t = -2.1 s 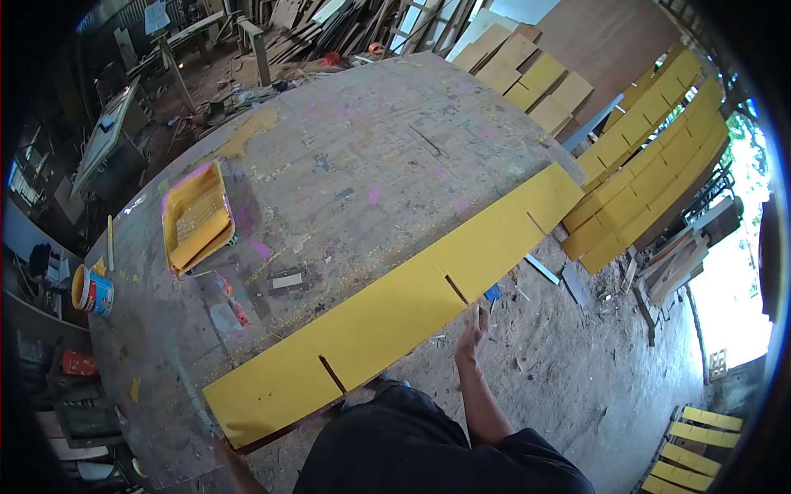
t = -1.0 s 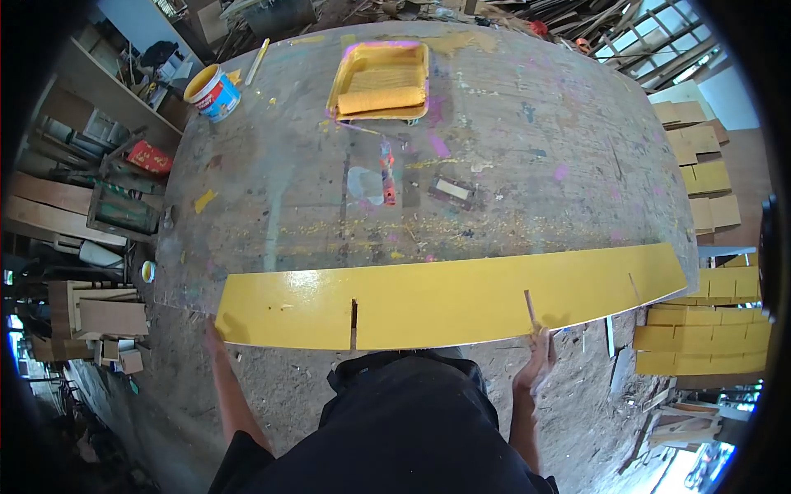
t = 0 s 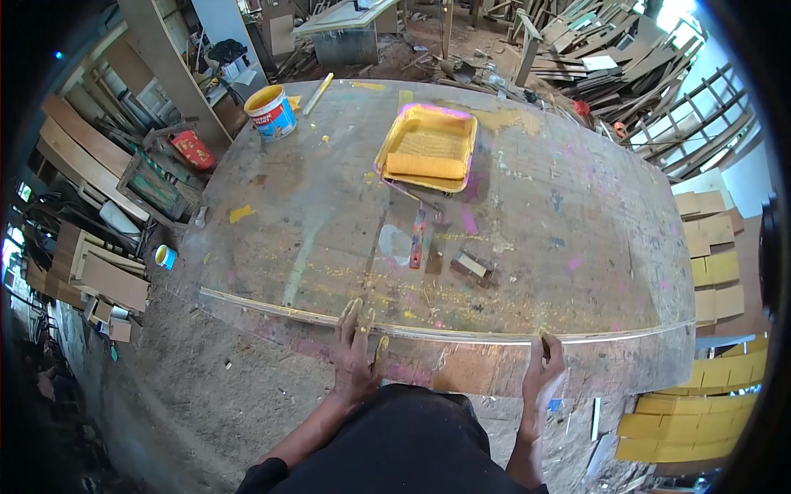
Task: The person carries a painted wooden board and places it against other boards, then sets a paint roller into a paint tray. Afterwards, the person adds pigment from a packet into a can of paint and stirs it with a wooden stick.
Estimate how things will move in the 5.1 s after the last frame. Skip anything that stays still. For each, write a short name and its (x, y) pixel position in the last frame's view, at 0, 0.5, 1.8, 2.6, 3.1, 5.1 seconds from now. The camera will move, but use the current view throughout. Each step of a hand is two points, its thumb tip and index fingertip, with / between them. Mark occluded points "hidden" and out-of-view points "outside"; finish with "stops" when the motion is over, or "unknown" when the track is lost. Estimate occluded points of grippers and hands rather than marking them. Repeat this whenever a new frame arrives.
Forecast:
long yellow slotted wooden board: (460, 336) (466, 339) (542, 342) (565, 342) (523, 338) outside
yellow paint roller: (425, 167) (425, 167) (563, 158) (688, 279) (692, 284) outside
left hand: (383, 343)/(368, 313) (388, 343)/(372, 316) (387, 342)/(378, 325) (384, 345)/(353, 327) (377, 335)/(352, 324) unknown
right hand: (538, 342)/(545, 336) (486, 285)/(492, 267) (583, 294)/(583, 283) (649, 336)/(656, 334) (647, 332)/(654, 334) outside

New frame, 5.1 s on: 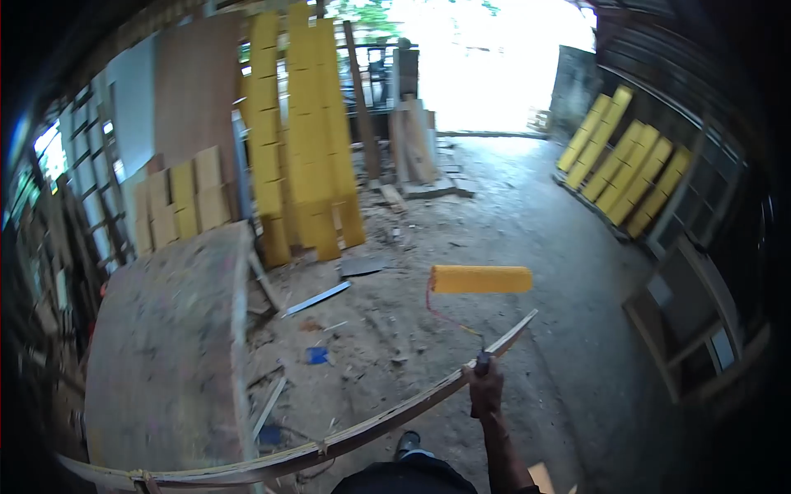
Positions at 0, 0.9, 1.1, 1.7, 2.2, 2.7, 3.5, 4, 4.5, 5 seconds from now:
long yellow slotted wooden board: (324, 450) (425, 220) (445, 196) (514, 158) (525, 137) (556, 137) (611, 144) (638, 157) (652, 173) (637, 198)
yellow paint roller: (481, 279) (556, 214) (567, 210) (586, 178) (590, 156) (606, 165) (642, 179) (659, 195) (666, 214) (665, 230)
right hand: (466, 368)/(478, 368) (526, 257)/(534, 257) (533, 243)/(540, 245) (563, 193)/(568, 197) (571, 167)/(574, 170) (588, 169)/(591, 173) (627, 179)/(628, 182) (647, 192)/(647, 195) (655, 208)/(655, 211) (656, 223)/(656, 226)

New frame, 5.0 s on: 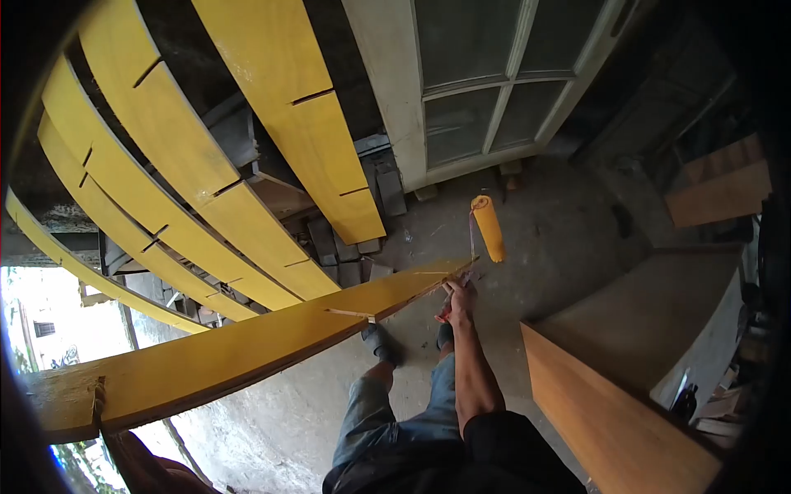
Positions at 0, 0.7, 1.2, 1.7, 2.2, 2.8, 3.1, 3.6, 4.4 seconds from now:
long yellow slotted wooden board: (321, 324) (332, 303) (181, 190) (104, 207) hidden hidden outside outside outside
yellow paint roller: (488, 228) (495, 218) (596, 203) hidden hidden hidden hidden hidden hidden
right hand: (450, 280)/(454, 274) (468, 269)/(472, 268) (540, 313)/(551, 319) unknown

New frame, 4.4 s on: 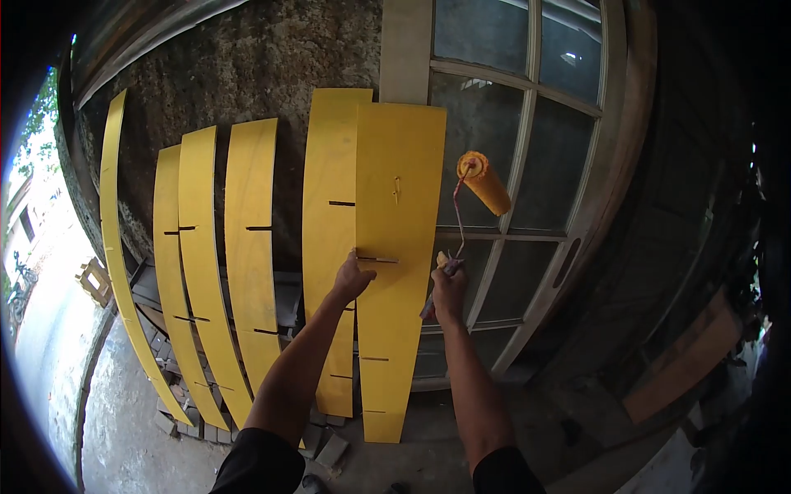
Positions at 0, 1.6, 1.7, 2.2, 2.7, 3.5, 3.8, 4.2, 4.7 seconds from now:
left hand: (374, 274)/(360, 249) outside outside unknown

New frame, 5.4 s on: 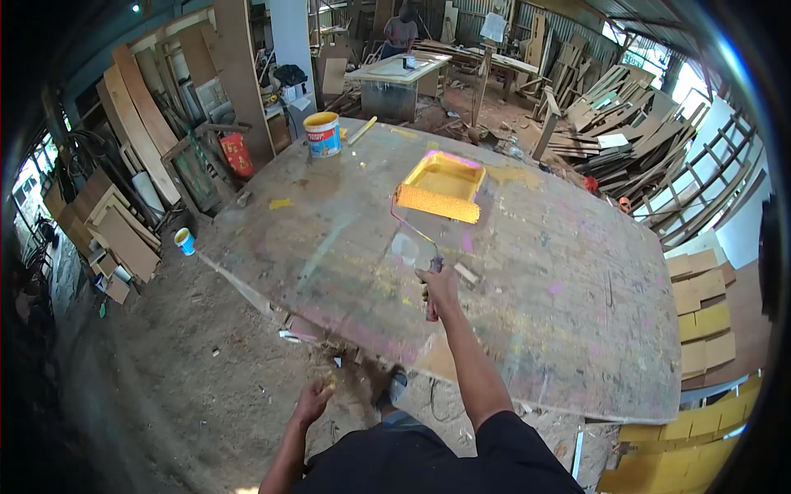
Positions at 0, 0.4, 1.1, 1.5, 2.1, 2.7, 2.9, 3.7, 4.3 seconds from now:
yellow paint roller: (438, 204) (437, 189) (438, 196) (434, 202) (422, 228) stops
yellow-coated pink paint tray: (442, 180) (442, 180) (442, 180) (439, 187) (419, 206) stops
left hand: (331, 390)/(330, 380) (317, 336)/(314, 329) (393, 191)/(393, 193) (397, 198)/(396, 199) (380, 233)/(380, 235) (339, 208)/(341, 209) (308, 188)/(310, 189) (251, 257)/(257, 237) (243, 253)/(254, 242)
right hand: (417, 271)/(429, 277) (414, 224)/(420, 231) (470, 219)/(473, 220) (467, 215)/(468, 217) (428, 286)/(438, 278) (411, 289)/(419, 277) (358, 293)/(368, 284) (262, 312)/(268, 307) (209, 307)/(214, 303)

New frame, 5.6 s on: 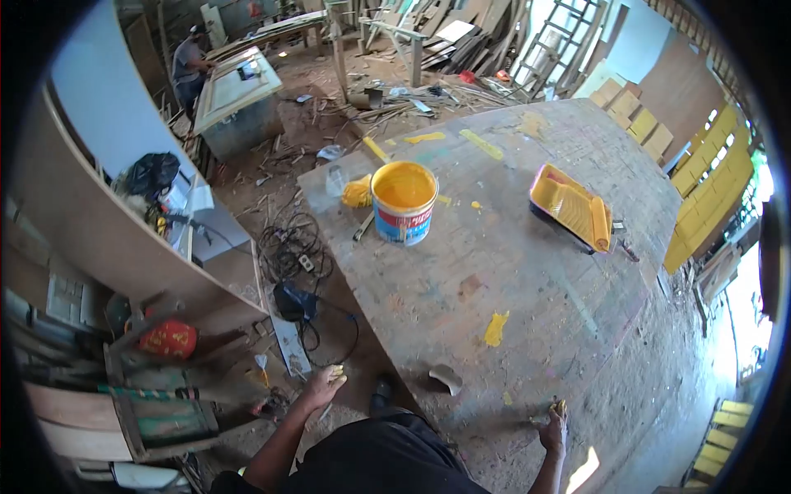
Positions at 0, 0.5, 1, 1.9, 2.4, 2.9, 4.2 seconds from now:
yellow paint roller: (599, 224) (599, 224) (599, 224) (590, 227) (549, 232) (546, 224) (546, 224)
yellow-coated pink paint tray: (571, 207) (571, 207) (571, 207) (557, 213) (513, 224) (511, 214) (511, 214)
yellow-tipped wooden stirring stick: (377, 151) (377, 151) (377, 151) (377, 151) (377, 151) (377, 151) (461, 139)
left hand: (344, 378)/(341, 368) (372, 281)/(374, 258) (364, 294)/(375, 268) (372, 291)/(375, 269) (367, 278)/(373, 265) (332, 207)/(330, 203) (378, 171)/(378, 169)
right hand: (532, 427)/(552, 406) (485, 334)/(497, 325) (572, 287)/(573, 282) (590, 254)/(589, 254) (550, 268)/(552, 271) (430, 164)/(439, 164) (511, 201)/(509, 204)

